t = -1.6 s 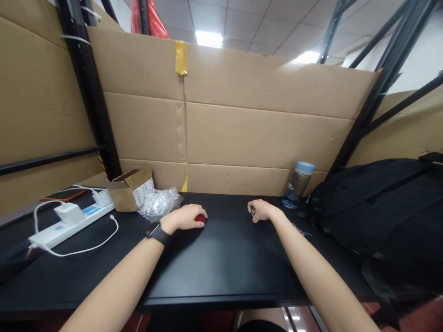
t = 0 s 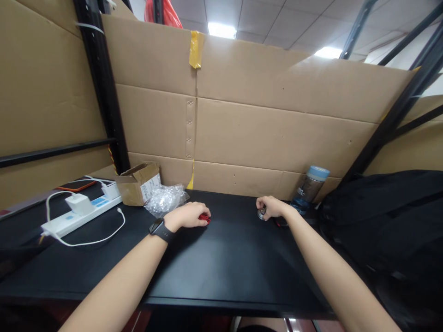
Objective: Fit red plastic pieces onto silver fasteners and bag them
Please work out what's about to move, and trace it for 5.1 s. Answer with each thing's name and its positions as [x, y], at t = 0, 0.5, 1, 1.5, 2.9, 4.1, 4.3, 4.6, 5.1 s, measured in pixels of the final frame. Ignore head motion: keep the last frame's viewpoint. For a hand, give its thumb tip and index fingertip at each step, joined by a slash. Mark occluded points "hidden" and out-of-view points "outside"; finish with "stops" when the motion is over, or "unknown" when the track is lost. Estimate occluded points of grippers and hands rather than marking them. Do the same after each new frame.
silver disc fastener: [262, 212] [263, 213] [262, 214] hidden [263, 214] [230, 211] stops
left hand: [206, 223]/[210, 219] [206, 223]/[209, 219] [206, 225]/[210, 216] [219, 219]/[220, 209] [206, 219]/[206, 217] [223, 211]/[217, 213] [225, 212]/[225, 208] [227, 211]/[226, 211] [226, 211]/[226, 212]
right hand: [267, 219]/[260, 210] [266, 219]/[262, 210] [262, 221]/[257, 212] [248, 211]/[250, 204] [263, 219]/[260, 211] [230, 222]/[230, 202] stops

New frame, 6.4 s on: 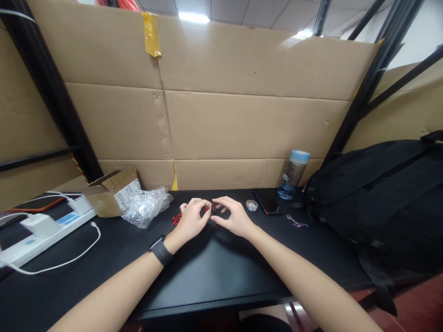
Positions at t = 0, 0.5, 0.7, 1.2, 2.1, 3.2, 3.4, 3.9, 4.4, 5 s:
silver disc fastener: [213, 209] [212, 209] [212, 210] [212, 211] [221, 221] [218, 217] stops
silver disc fastener: [251, 205] [251, 205] [251, 205] [251, 205] [251, 205] [250, 202] [250, 204] [251, 205] [229, 200] [214, 206]
left hand: [209, 210]/[212, 210] [209, 210]/[213, 210] [210, 210]/[213, 210] [210, 212]/[213, 211] [213, 216]/[221, 215] [199, 222]/[196, 221] [198, 226]/[196, 224] [200, 223]/[197, 225] [210, 215]/[210, 215] [211, 208]/[212, 211]
right hand: [213, 219]/[212, 202] [213, 219]/[212, 202] [213, 219]/[212, 202] [212, 223]/[212, 202] [223, 214]/[225, 218] [249, 206]/[245, 199] [252, 207]/[246, 201] [253, 207]/[248, 204] [230, 207]/[228, 198] [216, 216]/[214, 200]

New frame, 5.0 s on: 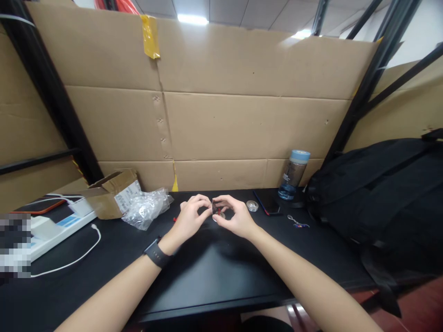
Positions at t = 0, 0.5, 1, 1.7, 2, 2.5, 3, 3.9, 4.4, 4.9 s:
silver disc fastener: [214, 207] [212, 208] [215, 210] [217, 220] [222, 222] [231, 218] stops
red plastic piece: [212, 207] [211, 208] [214, 211] [220, 216] [224, 215] [232, 212] [232, 213] [232, 213] [232, 213] hidden
small clear plastic bag: hidden hidden hidden hidden hidden hidden [157, 198] [173, 190] [182, 186] [207, 199]
left hand: [211, 209]/[212, 212] [210, 209]/[211, 211] [212, 211]/[212, 212] [214, 210]/[216, 210] [216, 221]/[218, 219] [195, 209]/[199, 210] [165, 203]/[156, 193] unknown
right hand: [216, 217]/[214, 201] [214, 218]/[213, 204] [217, 211]/[216, 216] [222, 218]/[223, 221] [226, 216]/[227, 219] [235, 210]/[236, 213] [237, 208]/[235, 210] [236, 208]/[234, 211] [235, 210]/[233, 211] [231, 218]/[226, 217]

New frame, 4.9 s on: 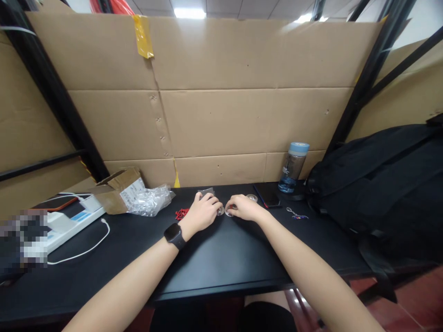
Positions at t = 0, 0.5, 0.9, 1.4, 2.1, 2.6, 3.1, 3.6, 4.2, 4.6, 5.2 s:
silver disc fastener: [220, 210] [219, 212] [218, 209] [216, 201] [215, 204] [220, 201] hidden hidden [222, 212] [218, 211] hidden
silver disc fastener: [229, 211] [233, 213] [233, 214] [221, 196] [216, 202] [222, 197] [232, 190] [233, 194] [235, 207] [231, 209] [222, 210]
red plastic piece: hidden hidden hidden [226, 196] hidden hidden [228, 192] [227, 198] [235, 203] hidden hidden
small clear plastic bag: [207, 194] [207, 195] [206, 194] [207, 193] [206, 191] [206, 191] [205, 190] [211, 196] [217, 201] stops
left hand: [216, 209]/[222, 207] [216, 208]/[215, 212] [213, 206]/[215, 208] [212, 201]/[213, 204] [211, 201]/[213, 202] [216, 202]/[218, 203] [214, 206]/[217, 196] [219, 215]/[220, 205] [220, 225]/[226, 214] [221, 226]/[227, 217] [221, 230]/[227, 218]
right hand: [230, 211]/[226, 211] [236, 210]/[232, 212] [238, 210]/[237, 213] [224, 195]/[226, 198] [218, 198]/[216, 194] [221, 201]/[221, 195] [231, 195]/[232, 187] [233, 200]/[229, 192] [235, 213]/[233, 209] [232, 216]/[233, 212] [227, 211]/[227, 207]

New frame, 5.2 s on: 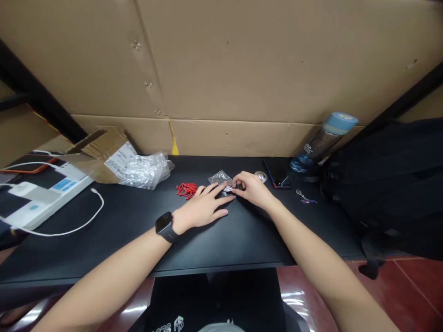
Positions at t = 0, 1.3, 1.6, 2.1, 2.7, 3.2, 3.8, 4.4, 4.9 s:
small clear plastic bag: [221, 182] [224, 181] [225, 180] [225, 183] [228, 187] [227, 178] [187, 156] stops
left hand: [227, 210]/[234, 197] [217, 185]/[217, 187] [214, 184]/[216, 172] [217, 192]/[221, 182] [221, 191]/[225, 181] [228, 194]/[233, 181] [193, 165]/[194, 160] [202, 188]/[202, 190] [208, 181]/[208, 183]
right hand: [234, 189]/[234, 185] [234, 186]/[235, 187] [234, 183]/[234, 174] [232, 189]/[226, 183] [233, 182]/[231, 182] [246, 176]/[243, 177] [258, 176]/[254, 169] [261, 181]/[256, 174] [262, 181]/[258, 174]

